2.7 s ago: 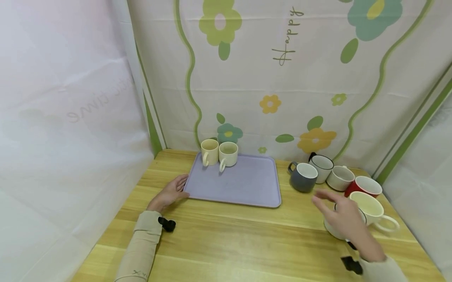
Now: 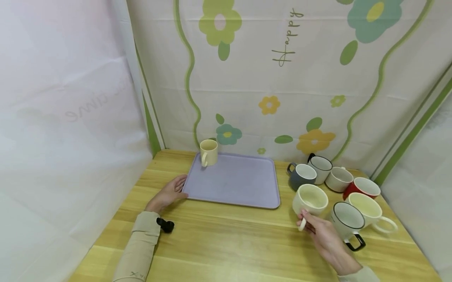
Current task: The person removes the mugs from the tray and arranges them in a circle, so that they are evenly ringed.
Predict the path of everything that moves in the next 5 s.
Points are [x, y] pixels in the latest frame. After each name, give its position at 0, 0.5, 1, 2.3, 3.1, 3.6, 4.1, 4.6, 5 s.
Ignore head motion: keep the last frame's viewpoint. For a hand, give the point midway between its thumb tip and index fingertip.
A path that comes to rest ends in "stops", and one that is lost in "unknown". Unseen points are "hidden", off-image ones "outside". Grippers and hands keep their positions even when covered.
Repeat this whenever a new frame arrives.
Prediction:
wide cream mug: [310, 202] [314, 212] stops
small pale yellow mug: [208, 152] [208, 152] [208, 152] [208, 152] [208, 153] [204, 172] [227, 181] [277, 182] [292, 186]
right hand: [302, 214] [303, 221] [302, 224] [218, 175] [199, 161] [203, 180] [224, 183] [264, 185] [278, 188]

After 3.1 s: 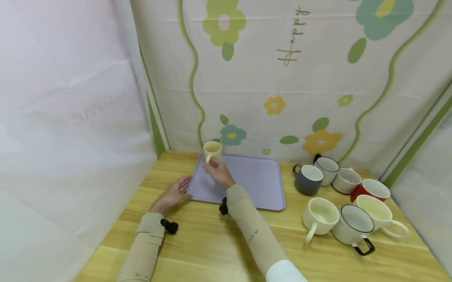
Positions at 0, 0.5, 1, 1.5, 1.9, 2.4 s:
small pale yellow mug: [213, 154] [208, 174] [232, 182] [282, 183] [298, 188] hidden
right hand: [203, 162] [207, 181] [229, 185] [269, 186] [284, 190] unknown

